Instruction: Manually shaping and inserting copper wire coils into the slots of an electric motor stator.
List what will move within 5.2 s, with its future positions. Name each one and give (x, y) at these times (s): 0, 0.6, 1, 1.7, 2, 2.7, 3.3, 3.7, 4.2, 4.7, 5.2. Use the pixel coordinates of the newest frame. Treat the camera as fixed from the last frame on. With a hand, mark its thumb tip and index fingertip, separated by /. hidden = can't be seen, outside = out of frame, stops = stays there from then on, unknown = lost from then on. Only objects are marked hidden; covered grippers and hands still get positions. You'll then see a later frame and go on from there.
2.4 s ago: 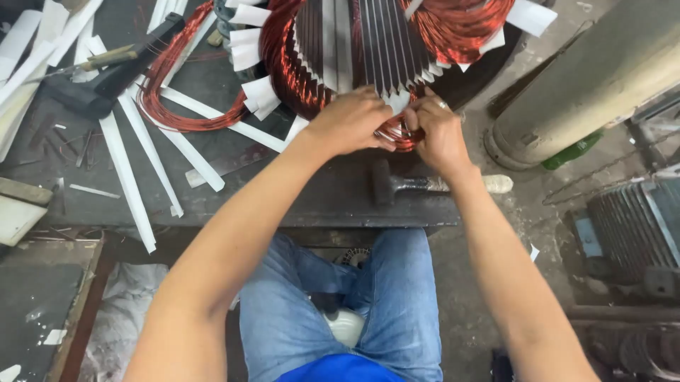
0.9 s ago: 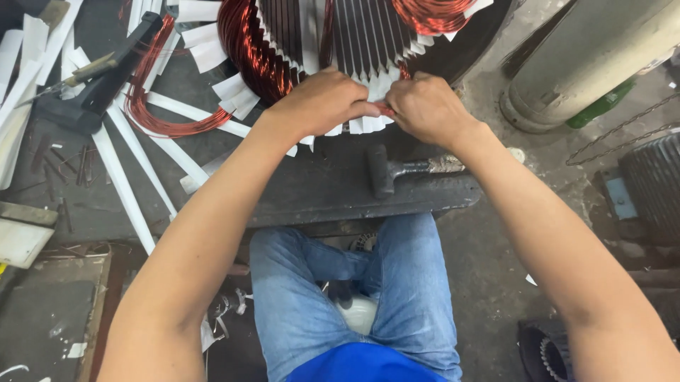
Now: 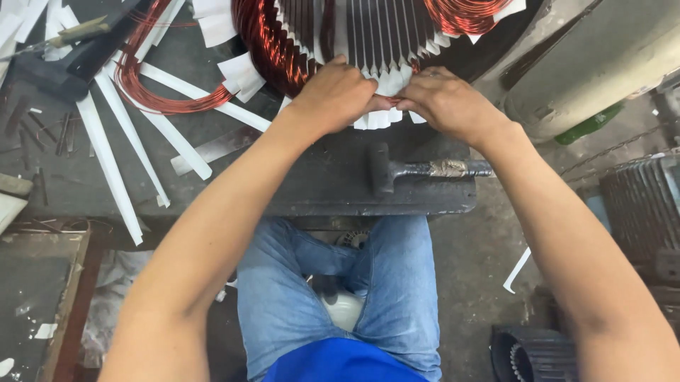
copper wire coil: (391, 102) (395, 103) (389, 99) (362, 100) (351, 98) (357, 91) (348, 94) (351, 92) (354, 79) (355, 90) (357, 91)
left hand: (392, 112)/(360, 99) (405, 116)/(372, 112) (375, 84)/(366, 69) (330, 69)/(352, 81) (334, 84)/(348, 90) (339, 85)/(348, 93) (339, 93)/(362, 89) (328, 97)/(356, 108) outside (343, 15)/outside (336, 55)/(351, 58)
right hand: (398, 106)/(403, 102) (399, 108)/(417, 107) (396, 108)/(406, 104) (375, 113)/(378, 97) (352, 110)/(366, 108) (350, 98)/(367, 109) (345, 104)/(369, 110) (354, 106)/(377, 111) (357, 93)/(373, 104) (352, 96)/(371, 110) (358, 104)/(376, 115)

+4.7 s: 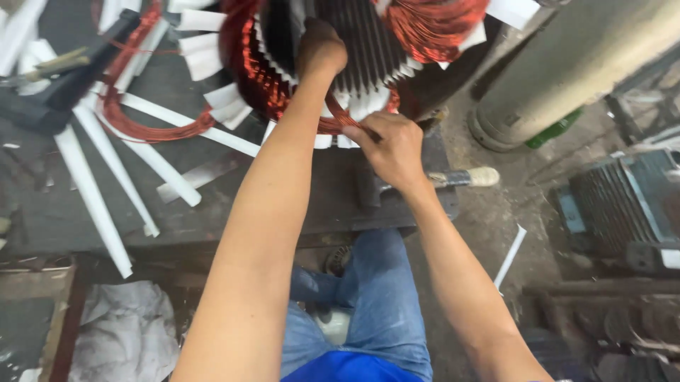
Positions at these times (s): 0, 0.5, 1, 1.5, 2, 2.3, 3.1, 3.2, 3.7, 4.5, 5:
copper wire coil: (344, 117) (348, 120) (344, 119) (345, 123) (361, 128) (360, 131) (333, 115) (330, 122) stops
left hand: (327, 47)/(314, 30) (326, 88)/(340, 89) (324, 92)/(338, 97) (324, 95)/(339, 98) (340, 103)/(348, 101) (338, 104)/(347, 103) (345, 134)/(342, 131) (337, 139)/(337, 142) (327, 148)/(323, 120) (333, 153)/(326, 125) (330, 153)/(324, 128)
right hand: (344, 126)/(363, 137) (350, 132)/(368, 141) (349, 133)/(371, 144) (351, 134)/(367, 145) (326, 18)/(306, 7) (339, 41)/(312, 37) (325, 106)/(328, 107) (326, 103)/(327, 105) (325, 111)/(327, 96) (329, 112)/(326, 111) (325, 113)/(330, 119)

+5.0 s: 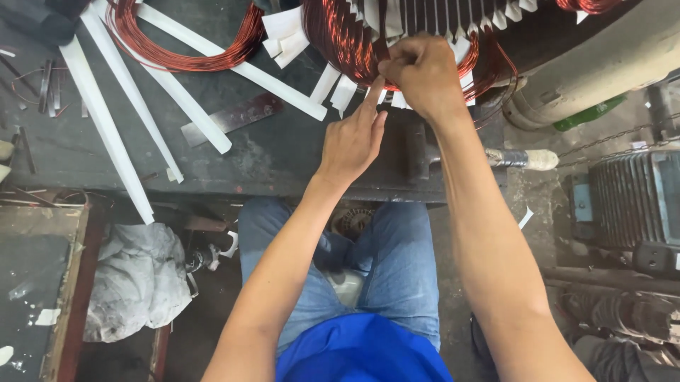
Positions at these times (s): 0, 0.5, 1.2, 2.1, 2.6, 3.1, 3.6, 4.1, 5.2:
copper wire coil: (385, 70) (388, 76) (383, 75) (381, 78) (384, 80) (395, 71) (445, 73) (410, 80) (470, 63)
left hand: (381, 112)/(380, 81) (388, 117)/(382, 81) (388, 119)/(383, 82) (374, 109)/(376, 86) (370, 111)/(385, 93) (383, 95)/(400, 67) (377, 93)/(393, 62) (381, 89)/(393, 64) (377, 88)/(391, 56)
right hand: (384, 63)/(389, 71) (387, 60)/(386, 56) (380, 60)/(382, 67) (387, 63)/(383, 63) (388, 73)/(381, 53) (393, 77)/(387, 74) (395, 95)/(389, 84) (402, 71)/(407, 56) (391, 84)/(386, 74)

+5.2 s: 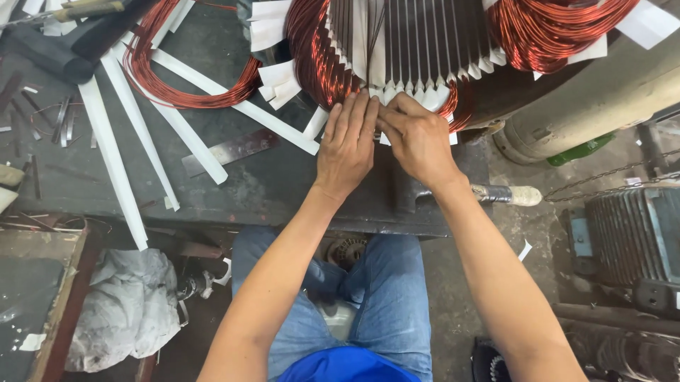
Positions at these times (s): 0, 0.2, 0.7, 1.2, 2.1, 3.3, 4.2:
copper wire coil: (448, 106) (449, 104) (395, 118) (396, 120) (404, 123) (440, 113) (439, 112)
folded white insulation paper strips: (369, 40) (369, 40) (369, 40) (369, 40) (369, 40) (374, 21) (380, 12)
left hand: (365, 126)/(377, 98) (367, 123)/(383, 96) (378, 121)/(376, 102) (382, 118)/(377, 101) (404, 153)/(381, 113) (399, 129)/(386, 115) (387, 128)/(382, 119)
right hand: (378, 122)/(373, 113) (379, 123)/(379, 122) (394, 140)/(395, 126) (393, 139)/(397, 129) (408, 143)/(433, 137) (368, 65)/(388, 46) (366, 60)/(374, 68)

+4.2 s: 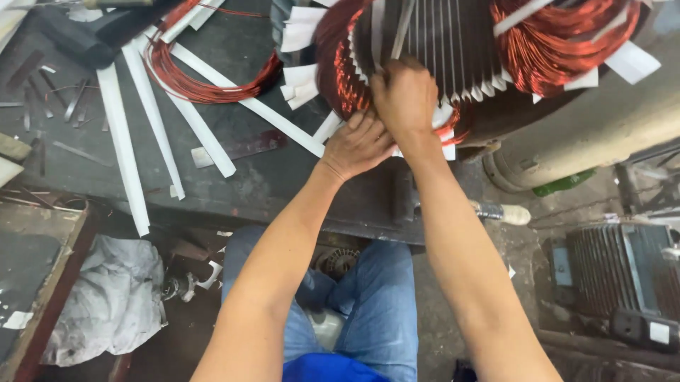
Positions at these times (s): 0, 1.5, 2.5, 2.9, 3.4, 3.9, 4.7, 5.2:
copper wire coil: (446, 127) (419, 137) (408, 135) (407, 129) stops
folded white insulation paper strips: (402, 32) (459, 212) (462, 221) stops
right hand: (382, 74)/(389, 83) (466, 273)/(464, 256) (408, 147)/(418, 143) (407, 145)/(407, 141) stops

